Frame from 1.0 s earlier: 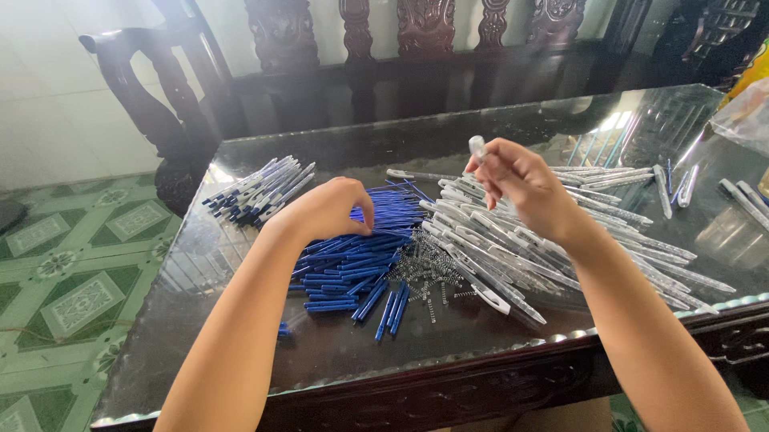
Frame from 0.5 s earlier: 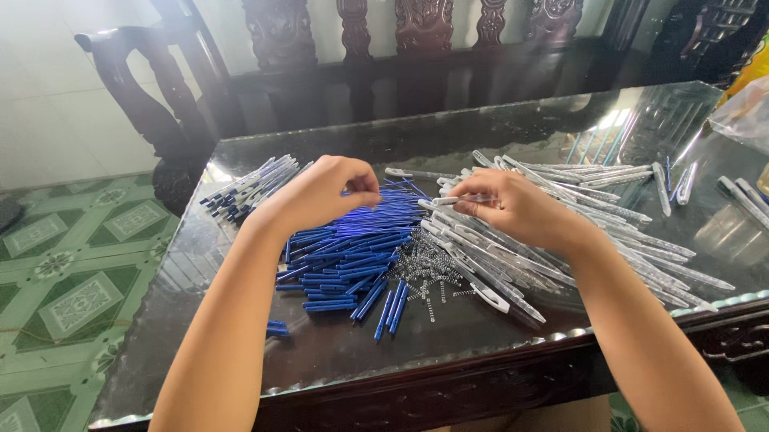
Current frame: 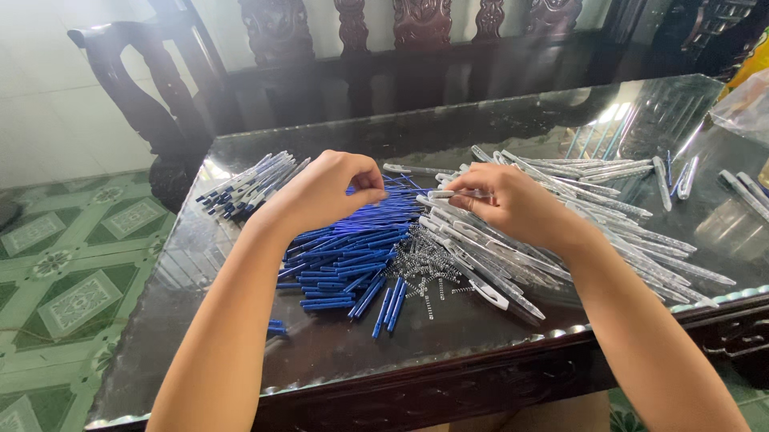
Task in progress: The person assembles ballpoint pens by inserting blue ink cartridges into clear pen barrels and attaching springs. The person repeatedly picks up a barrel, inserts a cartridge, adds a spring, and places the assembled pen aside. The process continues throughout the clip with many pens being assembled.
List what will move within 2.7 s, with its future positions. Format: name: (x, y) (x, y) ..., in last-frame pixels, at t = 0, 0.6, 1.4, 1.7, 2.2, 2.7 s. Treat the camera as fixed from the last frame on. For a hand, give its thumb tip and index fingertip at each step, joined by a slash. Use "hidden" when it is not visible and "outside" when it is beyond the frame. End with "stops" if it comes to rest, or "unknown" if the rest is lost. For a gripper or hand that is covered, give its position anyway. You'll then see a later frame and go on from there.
clear pen barrel: (463, 193) (452, 204) stops
blue ink cartridge: (396, 193) (421, 201) hidden hidden hidden hidden
blue ink cartridge: hidden hidden hidden (372, 213) (392, 203) (397, 199)
left hand: (379, 198)/(378, 197) (411, 202)/(408, 199) (392, 247)/(389, 244) (376, 220)/(372, 217) (372, 210)/(367, 205) (381, 203)/(381, 200)
right hand: (449, 204)/(445, 205) (437, 216)/(412, 199) (455, 218)/(425, 211) (461, 215)/(430, 207) stops

